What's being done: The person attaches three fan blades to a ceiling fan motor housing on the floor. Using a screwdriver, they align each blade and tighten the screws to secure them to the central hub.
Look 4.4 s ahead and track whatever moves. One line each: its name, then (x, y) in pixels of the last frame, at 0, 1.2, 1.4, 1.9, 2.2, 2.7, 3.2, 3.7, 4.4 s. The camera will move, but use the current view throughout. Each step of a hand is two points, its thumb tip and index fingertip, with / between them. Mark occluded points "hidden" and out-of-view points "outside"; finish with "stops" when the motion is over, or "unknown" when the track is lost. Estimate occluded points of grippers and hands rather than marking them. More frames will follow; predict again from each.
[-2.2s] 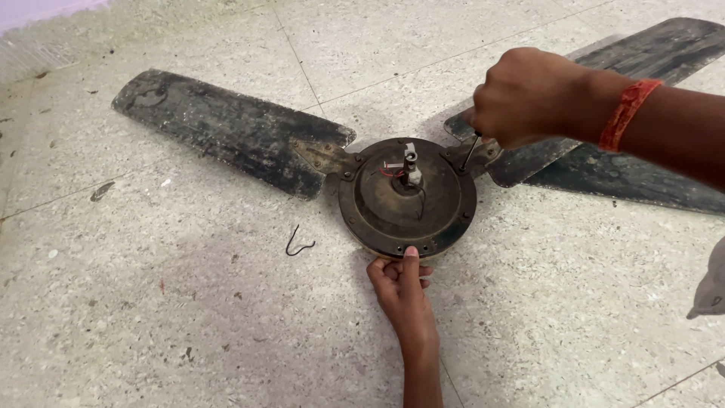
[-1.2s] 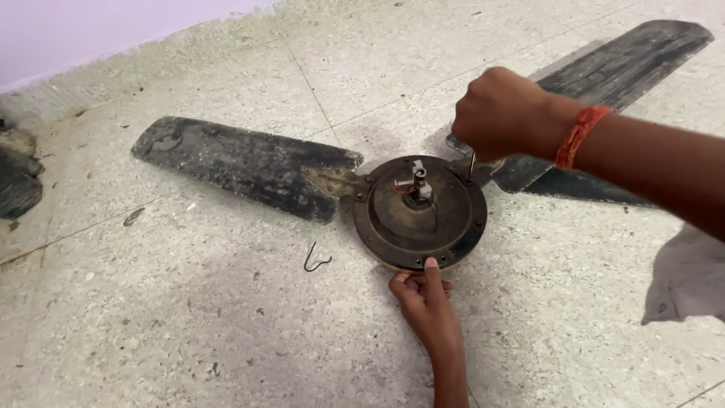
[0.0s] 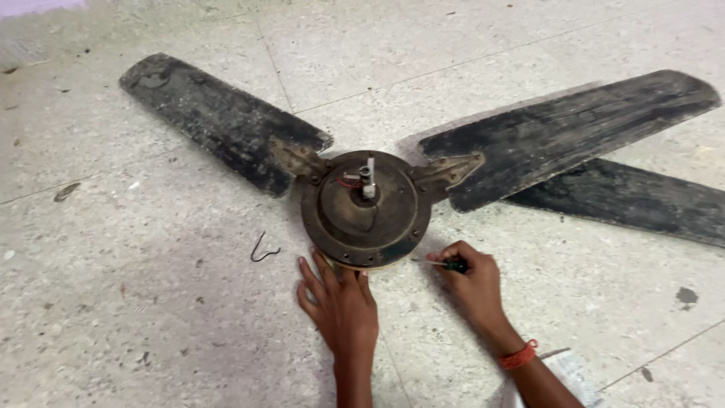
ceiling fan motor with two attached blades: (366, 209) (364, 210) (366, 211) (360, 204) (365, 201) (362, 200) stops
green-handled screwdriver: (444, 263) (436, 265) (440, 268) (407, 303) (416, 308) (426, 277) (406, 289) (432, 279) (427, 278)
left hand: (361, 272)/(344, 257) (390, 290)/(386, 265) (393, 295)/(394, 274) (366, 270)/(369, 251) (358, 269)/(359, 242) (365, 262)/(368, 245) (375, 254)/(375, 247) (366, 255)/(366, 252) (373, 253)/(369, 248)
right hand: (437, 261)/(444, 263) (425, 272)/(425, 219) (431, 274)/(423, 222) (413, 279)/(401, 251) (409, 273)/(412, 257) (445, 253)/(434, 230) (431, 278)/(414, 244) (450, 292)/(437, 249) (441, 278)/(426, 256)

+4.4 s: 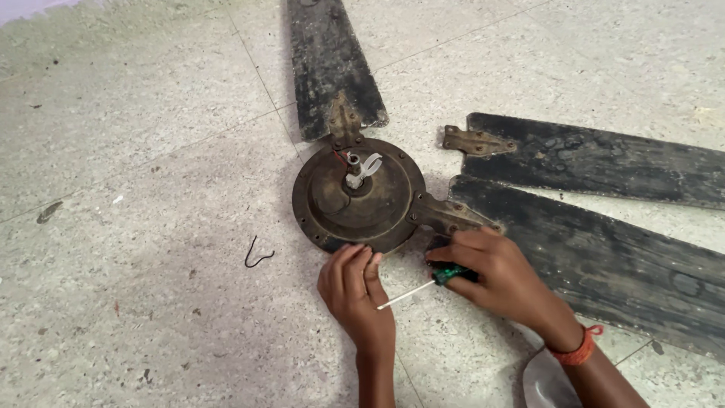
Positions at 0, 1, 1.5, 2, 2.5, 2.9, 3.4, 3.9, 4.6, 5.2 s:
green-handled screwdriver: (434, 280) (427, 188) (411, 195) (427, 178) (514, 156) (509, 182) (494, 161) (501, 173) (492, 152) (493, 152)
left hand: (375, 258)/(370, 254) (424, 257)/(414, 244) (421, 259)/(420, 252) (425, 256)/(421, 251) (375, 249)/(316, 255) (377, 246)/(321, 252) (381, 250)/(322, 250) (377, 246)/(321, 249) (364, 241)/(346, 246) (356, 245)/(351, 251)
right hand: (448, 278)/(431, 257) (439, 201)/(437, 186) (430, 202)/(426, 190) (436, 189)/(439, 178) (519, 175)/(534, 175) (516, 206)/(529, 200) (500, 190)/(513, 179) (507, 198)/(523, 191) (500, 176)/(513, 168) (502, 176)/(513, 170)

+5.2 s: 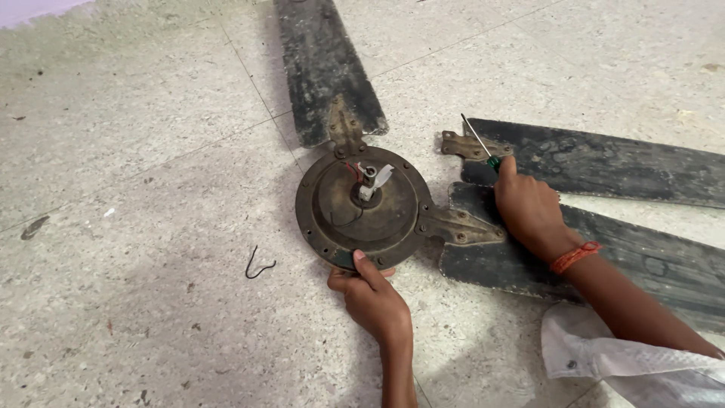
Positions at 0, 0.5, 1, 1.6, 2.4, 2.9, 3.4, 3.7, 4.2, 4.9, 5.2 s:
ceiling fan motor with two attached blades: (364, 207) (364, 208) (363, 207) (360, 207) (365, 203) (368, 199) (367, 192) (364, 200) (359, 203) (362, 206) (366, 205)
green-handled screwdriver: (491, 158) (493, 159) (486, 156) (480, 131) (426, 245) (429, 288) (460, 274) (465, 279) (435, 305) (435, 291) (437, 284)
left hand: (357, 254)/(351, 260) (360, 255)/(353, 258) (361, 256)/(349, 257) (377, 251)/(367, 269) (372, 258)/(375, 273) (363, 257)/(373, 255) (342, 248)/(366, 260) (359, 251)/(361, 267) (356, 256)/(357, 266) (353, 250)/(355, 259) (359, 249)/(357, 261)
right hand: (500, 182)/(511, 175) (501, 184)/(514, 165) (498, 182)/(510, 171) (498, 151)/(499, 155) (436, 249)/(426, 221) (444, 287)/(440, 263) (462, 274)/(456, 260) (465, 278)/(458, 271) (450, 299)/(447, 287) (451, 290)/(450, 281) (453, 286)/(450, 279)

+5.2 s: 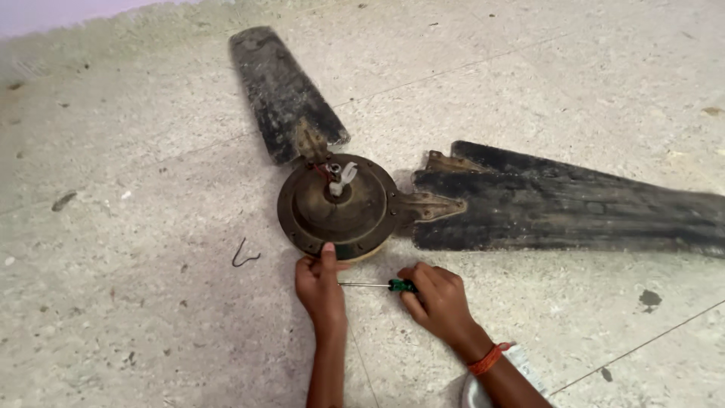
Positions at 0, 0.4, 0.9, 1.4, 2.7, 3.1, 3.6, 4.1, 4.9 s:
ceiling fan motor with two attached blades: (338, 207) (330, 221) (342, 223) (339, 217) (344, 225) stops
green-handled screwdriver: (390, 286) (390, 290) (401, 266) (414, 257) (550, 215) (541, 223) (564, 215) (572, 217) (623, 216)
left hand: (326, 246)/(325, 258) (319, 267)/(322, 277) (380, 278)/(358, 274) (388, 276)/(354, 269) (372, 272)/(364, 272) stops
right hand: (405, 289)/(402, 282) (405, 288)/(405, 275) (413, 272)/(415, 259) (423, 258)/(424, 248) (537, 208)/(530, 209) (557, 201)/(541, 210) (541, 202)/(538, 212) (540, 207)/(537, 216) (594, 199)/(599, 200)

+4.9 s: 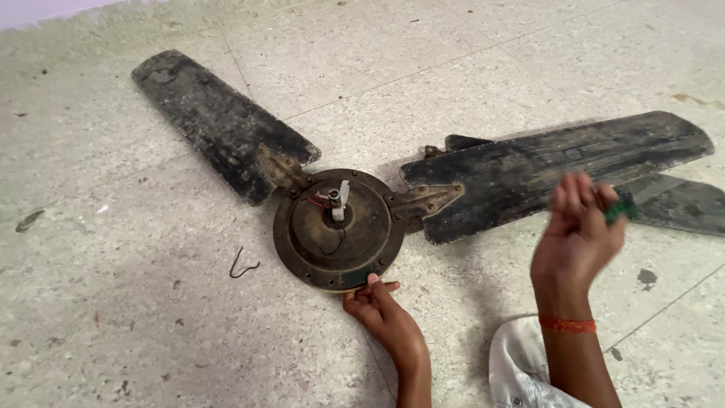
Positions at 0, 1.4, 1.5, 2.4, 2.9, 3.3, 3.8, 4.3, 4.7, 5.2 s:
green-handled screwdriver: (617, 209) (384, 166) (380, 165) (379, 177) (379, 175) (373, 177) (373, 183) (371, 181) (371, 178) (374, 172)
left hand: (371, 279)/(363, 279) (371, 289)/(356, 275) (370, 289)/(356, 275) (373, 289)/(353, 275) (377, 288)/(353, 274) (378, 288)/(352, 275) (378, 287)/(351, 274) (384, 285)/(352, 273) stops
right hand: (588, 193)/(593, 194) (390, 186)/(389, 181) (383, 186)/(385, 175) (389, 193)/(390, 182) (390, 190)/(388, 186) (386, 192)/(386, 184) (390, 194)/(389, 185) (389, 193)/(391, 185) (382, 193)/(392, 188) (383, 188)/(402, 190)

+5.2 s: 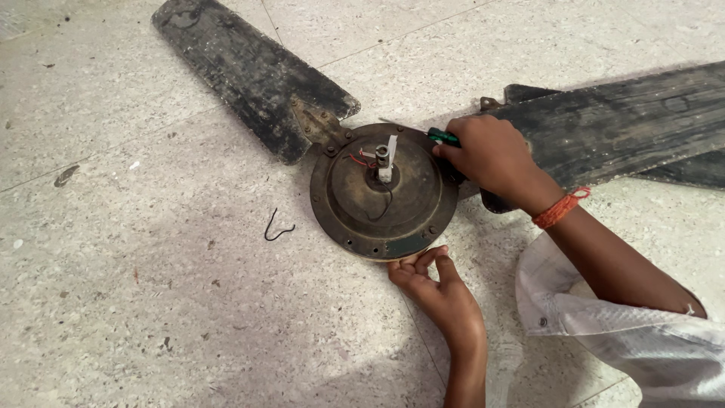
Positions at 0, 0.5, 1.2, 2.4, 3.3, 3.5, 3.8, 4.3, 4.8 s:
green-handled screwdriver: (429, 134) (439, 138) (430, 144) (431, 141) (437, 141) (437, 139) (439, 140) (496, 97) (540, 75)
right hand: (439, 151)/(459, 155) (446, 155)/(454, 147) (448, 155)/(443, 145) (445, 154)/(446, 148) (447, 154)/(449, 145) (446, 154)/(452, 146) (446, 156)/(457, 150) (506, 126)/(524, 106) (542, 91)/(560, 62)

